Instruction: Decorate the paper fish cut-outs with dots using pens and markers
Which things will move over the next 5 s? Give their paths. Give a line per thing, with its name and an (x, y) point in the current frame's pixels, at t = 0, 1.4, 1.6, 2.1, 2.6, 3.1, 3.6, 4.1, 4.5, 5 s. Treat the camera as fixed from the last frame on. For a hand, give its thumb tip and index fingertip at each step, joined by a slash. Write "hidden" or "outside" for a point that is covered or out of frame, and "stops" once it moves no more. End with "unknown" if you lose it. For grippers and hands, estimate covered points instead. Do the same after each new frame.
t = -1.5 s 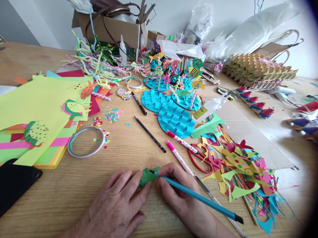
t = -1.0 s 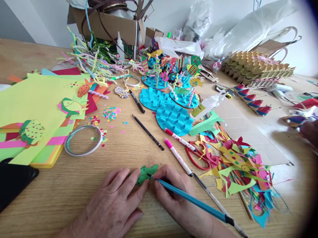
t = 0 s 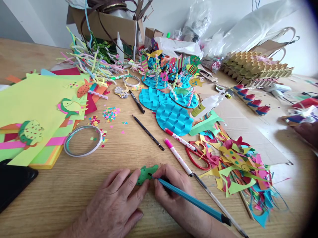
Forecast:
right hand: (158, 178)/(154, 183) (158, 179)/(155, 184) (157, 179)/(154, 183) (158, 178)/(155, 184) (158, 179)/(155, 184) (158, 180)/(155, 185) (159, 180)/(155, 184) (164, 180)/(161, 185) stops

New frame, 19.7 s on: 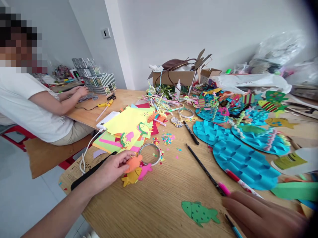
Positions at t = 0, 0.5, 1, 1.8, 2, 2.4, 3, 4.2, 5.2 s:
thin roll of tape: (149, 155) (148, 155) (155, 149) (152, 165) (154, 165) (155, 164) (145, 168) (148, 170) (148, 169)
orange paper fish: (133, 163) (133, 167) (117, 134) (118, 129) (124, 137) (122, 138) (123, 142) (122, 138) (122, 138)
left hand: (128, 165)/(135, 157) (130, 169)/(137, 161) (120, 137)/(116, 137) (117, 128)/(117, 127) (126, 136)/(126, 133) (126, 138)/(125, 135) (129, 141)/(133, 139) (138, 166)/(142, 167) (187, 208)/(198, 214)

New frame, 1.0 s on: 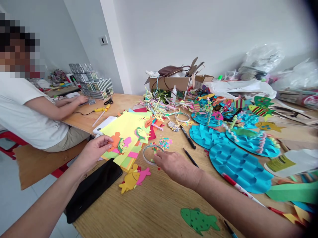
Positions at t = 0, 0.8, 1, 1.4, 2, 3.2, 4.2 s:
blue marker pen: (231, 231) (231, 231) (231, 231) (231, 231) (231, 231) (231, 231) outside
thin roll of tape: (153, 154) (151, 171) (152, 171) (153, 170) (143, 174) (147, 176) (147, 176)
orange paper fish: (115, 139) (115, 135) (122, 142) (120, 144) (121, 148) (120, 144) (120, 144)
left hand: (117, 143)/(113, 143) (115, 134)/(115, 133) (123, 141)/(123, 139) (123, 144)/(123, 141) (126, 147)/(131, 144) (136, 173)/(140, 174) (187, 216)/(198, 222)
right hand: (163, 161)/(157, 164) (159, 183)/(155, 187) (160, 181)/(158, 188) (161, 181)/(159, 188) (152, 186)/(148, 188) outside outside

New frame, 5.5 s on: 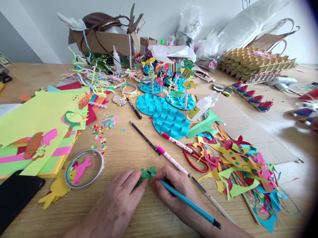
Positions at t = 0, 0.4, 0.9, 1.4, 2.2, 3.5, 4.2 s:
blue marker pen: (188, 202) (187, 201) (185, 201) (187, 201) (184, 200) (194, 195) (190, 195)

